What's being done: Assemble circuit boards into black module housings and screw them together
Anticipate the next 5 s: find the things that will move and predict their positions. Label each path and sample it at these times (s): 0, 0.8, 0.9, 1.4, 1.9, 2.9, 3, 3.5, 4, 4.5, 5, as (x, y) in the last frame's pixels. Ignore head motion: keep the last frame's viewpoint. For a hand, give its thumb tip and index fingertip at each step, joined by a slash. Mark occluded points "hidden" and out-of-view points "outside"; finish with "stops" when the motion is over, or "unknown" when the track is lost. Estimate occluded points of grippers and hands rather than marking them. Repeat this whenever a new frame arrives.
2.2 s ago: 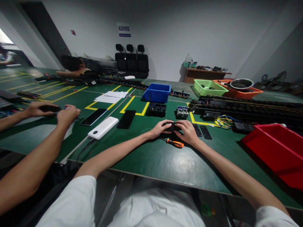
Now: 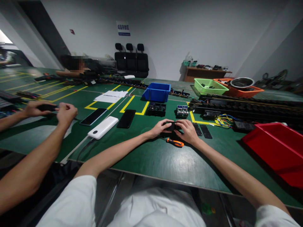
black module housing: (171, 127) (171, 127) (171, 127) (171, 127) (170, 127) (166, 125) (165, 125) (163, 122) (164, 123) stops
orange and black screwdriver: (175, 143) (175, 143) (175, 143) (175, 143) (175, 143) (175, 143) (174, 140) (187, 125) (186, 127) stops
left hand: (171, 124)/(174, 122) (173, 130)/(174, 122) (173, 129)/(174, 122) (172, 129)/(174, 123) (173, 131)/(173, 124) (167, 121)/(169, 116) (167, 121)/(168, 115) (166, 122)/(161, 114) (167, 125)/(167, 115) (168, 125)/(170, 119) (168, 126)/(170, 121)
right hand: (176, 130)/(174, 124) (176, 131)/(175, 127) (177, 131)/(175, 127) (177, 132)/(174, 128) (176, 133)/(174, 128) (174, 137)/(171, 132) (173, 143)/(171, 137) (185, 128)/(184, 128) stops

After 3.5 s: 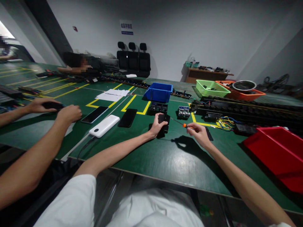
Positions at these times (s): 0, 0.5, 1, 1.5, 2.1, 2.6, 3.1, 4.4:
orange and black screwdriver: (189, 127) (188, 128) (189, 129) (189, 130) (190, 131) (187, 134) stops
left hand: (167, 123)/(163, 115) (169, 125)/(169, 116) (170, 125)/(172, 120) (170, 127)/(172, 121) (170, 129)/(171, 125) (168, 130)/(170, 125) (169, 130)/(170, 125) (169, 128)/(170, 123)
right hand: (187, 129)/(186, 129) (187, 129)/(185, 128) (188, 128)/(186, 131) (187, 130)/(186, 130) (187, 133)/(188, 131) stops

